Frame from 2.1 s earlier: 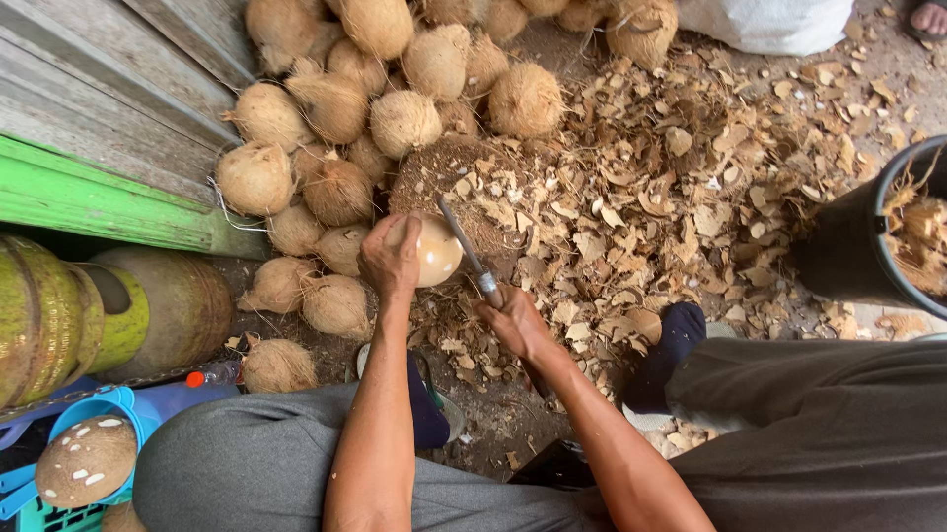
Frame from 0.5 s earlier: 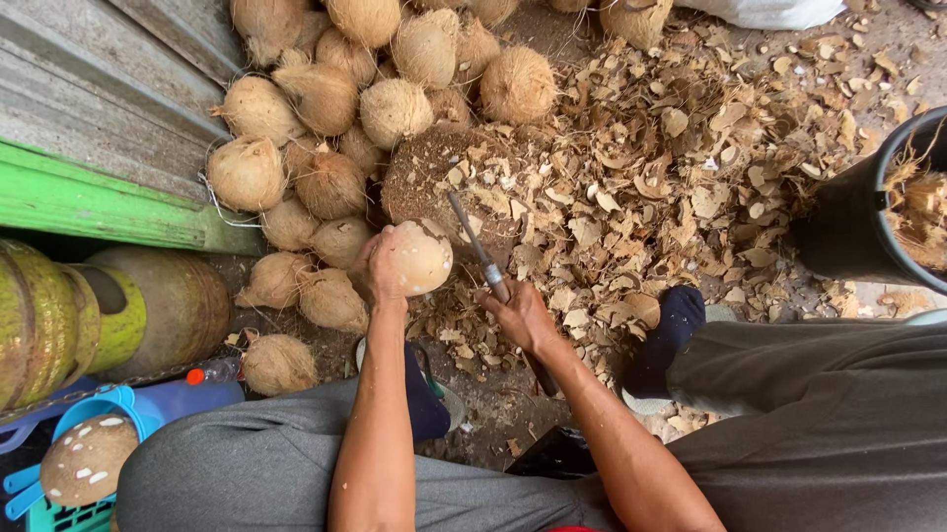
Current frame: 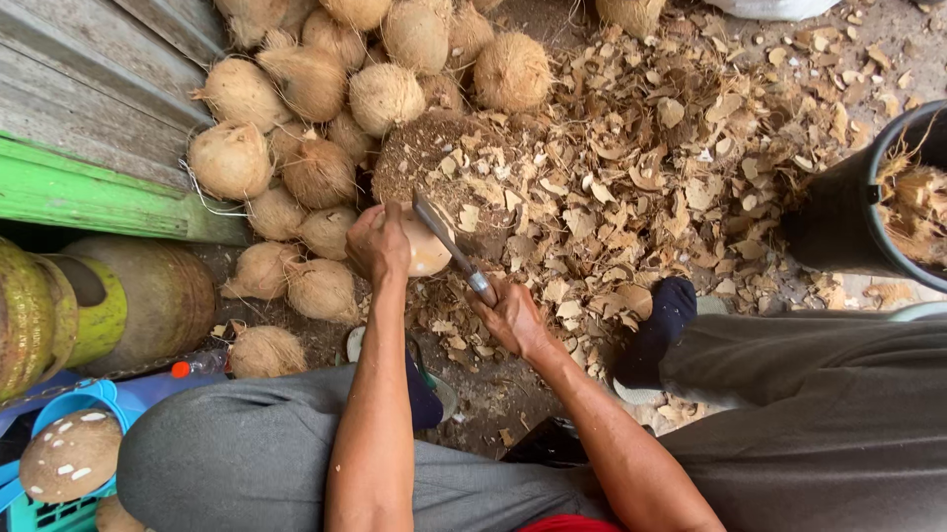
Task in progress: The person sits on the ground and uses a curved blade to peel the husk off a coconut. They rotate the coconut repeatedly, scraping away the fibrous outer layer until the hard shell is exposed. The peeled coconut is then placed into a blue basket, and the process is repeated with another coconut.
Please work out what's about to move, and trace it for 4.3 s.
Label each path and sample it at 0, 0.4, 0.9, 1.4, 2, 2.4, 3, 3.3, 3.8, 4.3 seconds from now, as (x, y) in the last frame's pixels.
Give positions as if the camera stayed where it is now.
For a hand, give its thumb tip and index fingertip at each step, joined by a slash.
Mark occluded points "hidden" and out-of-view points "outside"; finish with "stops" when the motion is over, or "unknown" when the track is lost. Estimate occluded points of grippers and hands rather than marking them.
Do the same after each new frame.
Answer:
machete with wooden handle: (481, 285) (480, 291) (497, 284) (498, 270) (500, 274) (503, 264) (507, 270) (492, 282) (499, 277) (486, 280)
left hand: (394, 206)/(397, 216) (392, 216)/(384, 234) (415, 217)/(396, 214) (411, 213)/(404, 208) (413, 211)/(407, 207) (424, 209)/(373, 205) (398, 198)/(403, 200) (412, 194)/(415, 198) (404, 197)/(406, 198) (405, 199)/(414, 210)
right hand: (473, 303)/(484, 315) (476, 300)/(487, 316) (478, 310)/(483, 326) (474, 286)/(493, 301) (475, 279)/(478, 289) (486, 278)/(491, 290) (490, 282)/(505, 303) (480, 292)/(492, 308) (482, 286)/(483, 297) (483, 283)/(480, 304)

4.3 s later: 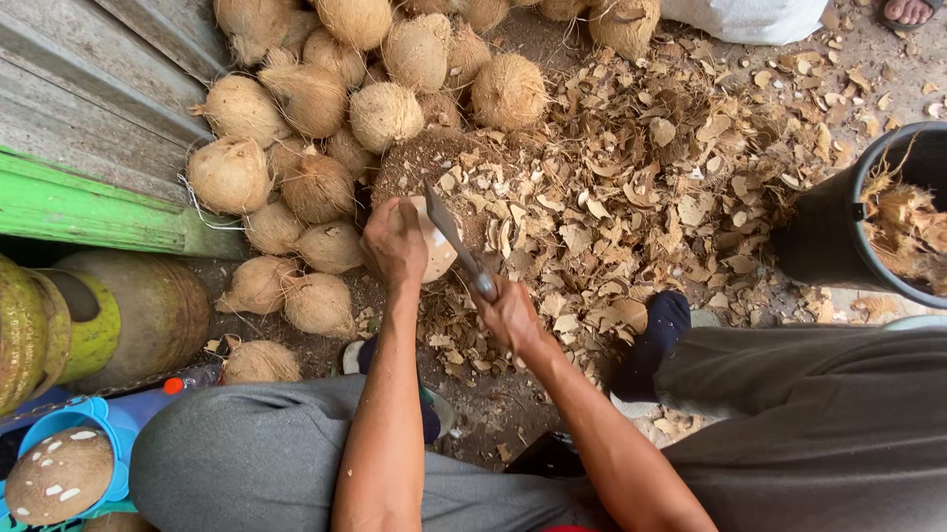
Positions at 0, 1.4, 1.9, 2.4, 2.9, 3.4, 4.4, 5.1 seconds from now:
smooth tan coconut with white patches: (419, 239) (423, 249) (435, 253) (432, 241) (429, 257) (422, 247) (414, 253) (418, 254)
machete with wooden handle: (485, 285) (491, 290) (518, 283) (503, 278) (495, 292) (499, 284) (503, 275) (479, 292)
left hand: (405, 208)/(414, 218) (416, 224)/(399, 207) (456, 232)/(418, 207) (425, 205)/(413, 205) (425, 217)/(407, 225) (425, 217)/(415, 200) (396, 222)/(388, 222) (393, 222)/(403, 225)
right hand: (482, 287)/(480, 308) (477, 305)/(497, 319) (490, 292)/(503, 315) (486, 292)/(489, 305) (483, 301)/(499, 318) (484, 295)/(486, 308) (487, 293)/(505, 302) (484, 311)/(489, 323)

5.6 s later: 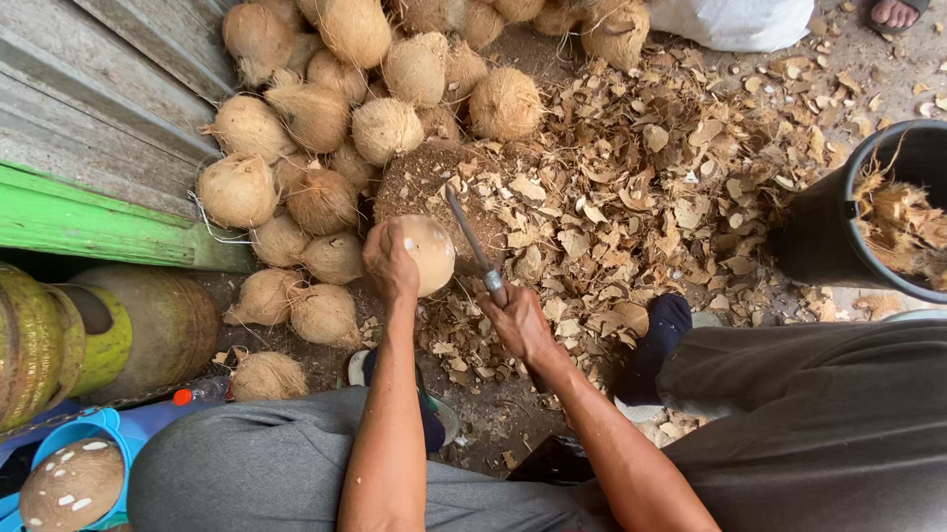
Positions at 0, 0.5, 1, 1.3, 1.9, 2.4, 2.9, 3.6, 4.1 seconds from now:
smooth tan coconut with white patches: (416, 256) (416, 255) (421, 264) (428, 250) (439, 261) (439, 257) stops
machete with wooden handle: (494, 282) (487, 284) (516, 270) (574, 265) (510, 293) (512, 295) (499, 292) (488, 306) (489, 308)
left hand: (392, 232)/(397, 236) (415, 225)/(387, 234) (405, 254)/(391, 234) (380, 252)/(401, 218) (409, 227)/(442, 235) (408, 225)/(439, 233) (412, 218)/(428, 235) (402, 223)/(422, 231) (400, 225)/(416, 232)
right hand: (483, 295)/(478, 297) (479, 308)/(491, 319) (511, 305)/(521, 311) (553, 284)/(565, 286) (504, 309)/(510, 317) (509, 306)/(504, 313) (502, 308)/(509, 327) (496, 318)/(498, 324) (495, 316)/(497, 327)

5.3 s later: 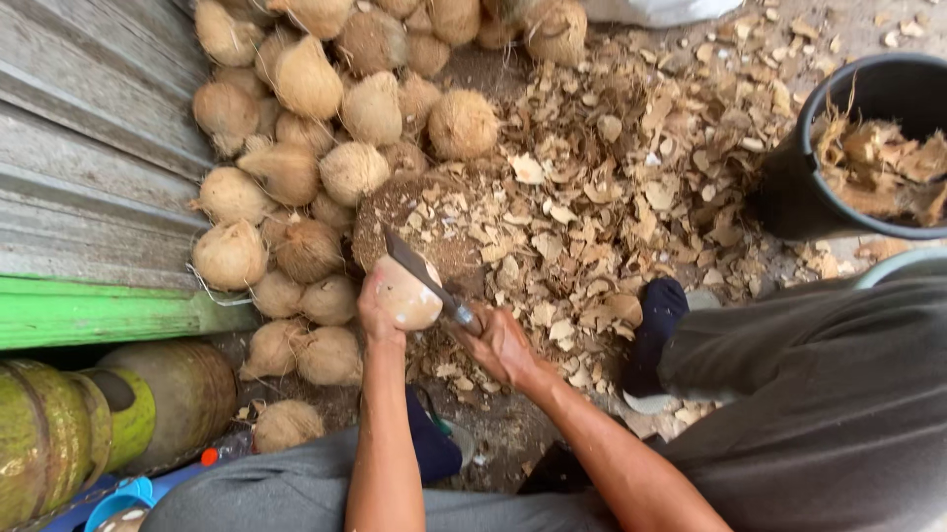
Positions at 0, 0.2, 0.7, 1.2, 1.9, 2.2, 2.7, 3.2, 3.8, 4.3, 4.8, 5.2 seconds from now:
smooth tan coconut with white patches: (402, 291) (400, 294) (406, 305) (64, 479) outside hidden hidden hidden hidden hidden hidden hidden
machete with wooden handle: (463, 316) (466, 318) (479, 323) (492, 308) (485, 311) (473, 320) (482, 307) (485, 331) (443, 383) (468, 394) (580, 230) (520, 224)
round hairy brown coconut: (463, 124) (463, 124) (463, 124) (463, 124) (463, 124) (463, 124) (463, 124) (463, 124) (422, 124) (407, 105) (414, 191) (424, 207)
left hand: (374, 273)/(390, 265) (372, 278)/(379, 275) (378, 283)/(391, 275) outside outside outside (79, 482)/outside (405, 149)/(380, 130) (466, 91)/(381, 83) (446, 75)/(355, 60) (445, 196)/(374, 134) (416, 157)/(389, 166)
right hand: (456, 329)/(461, 328) (463, 331)/(477, 344) (475, 349)/(488, 357) (482, 334)/(502, 346) (478, 339)/(485, 336) (466, 347)/(478, 352) (459, 334)/(478, 339) (476, 364)/(497, 364) (469, 361)/(479, 365) (472, 361)/(477, 365) (551, 234)/(558, 253) (508, 232)/(524, 251)

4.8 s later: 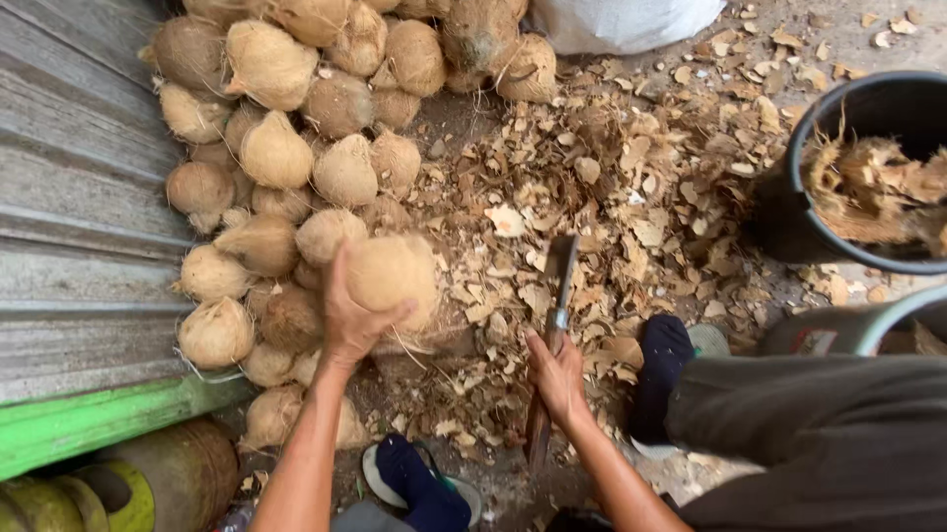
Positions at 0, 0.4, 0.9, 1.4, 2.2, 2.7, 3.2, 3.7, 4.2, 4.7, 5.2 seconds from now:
machete with wooden handle: (558, 324) (495, 321) (479, 311) (485, 328) (530, 311) (483, 336) (494, 313) (521, 293) (469, 351) (486, 323) (510, 305)
round hairy brown coconut: (388, 284) (405, 285) (405, 281) (404, 302) (402, 310) (401, 308) (401, 309) (405, 308) (392, 323) (397, 309) (404, 306)
left hand: (412, 305)/(343, 238) (392, 244)/(366, 252) (397, 252)/(381, 250) (399, 290)/(375, 266) (411, 302)/(378, 275) (379, 278)/(375, 269) (389, 286)/(363, 275) (394, 303)/(373, 284) (384, 305)/(341, 317) (387, 294)/(353, 283) (382, 300)/(356, 287)
right hand: (528, 329)/(536, 346) (481, 331)/(500, 348) (462, 332)/(462, 346) (471, 344)/(469, 349) (512, 336)/(522, 344) (471, 356)/(483, 372) (473, 341)/(482, 357) (489, 329)/(494, 348) (461, 379)/(473, 385) (476, 349)/(491, 367) (477, 340)/(490, 355)

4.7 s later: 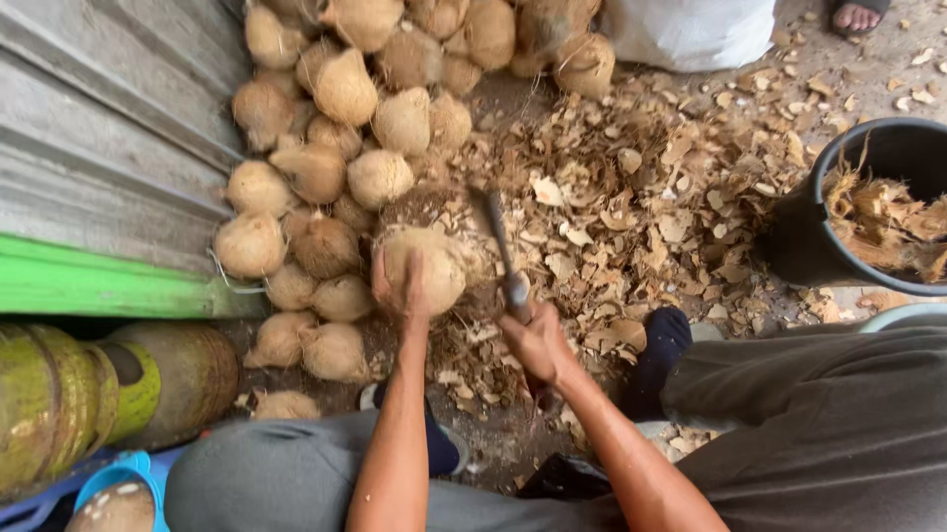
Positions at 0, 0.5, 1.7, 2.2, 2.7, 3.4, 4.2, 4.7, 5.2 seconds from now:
machete with wooden handle: (515, 293) (541, 277) (521, 282) (540, 266) (558, 303) (558, 303) (558, 303) (558, 303) (566, 287)
round hairy brown coconut: (422, 272) (428, 270) (429, 272) (420, 278) (416, 275) (416, 240) (413, 247) (434, 246) (430, 261)
tuft of coconut husk fibre: hidden hidden hidden (478, 248) (478, 251) (473, 256) (881, 225) (921, 203) (921, 203)
left hand: (422, 251)/(387, 238) (416, 256)/(390, 242) (417, 263)/(392, 246) (394, 263)/(374, 249) (391, 263)/(370, 250) (439, 239)/(398, 203) (430, 286)/(396, 200) (420, 221)/(401, 242) (414, 234)/(373, 241)
right hand: (504, 315)/(517, 334) (507, 306)/(518, 322) (496, 306)/(491, 314) (520, 282)/(529, 293) (468, 276)/(456, 236) (471, 257)/(479, 277) (862, 180)/(853, 182) (575, 283)/(589, 285) (562, 309)/(574, 295)

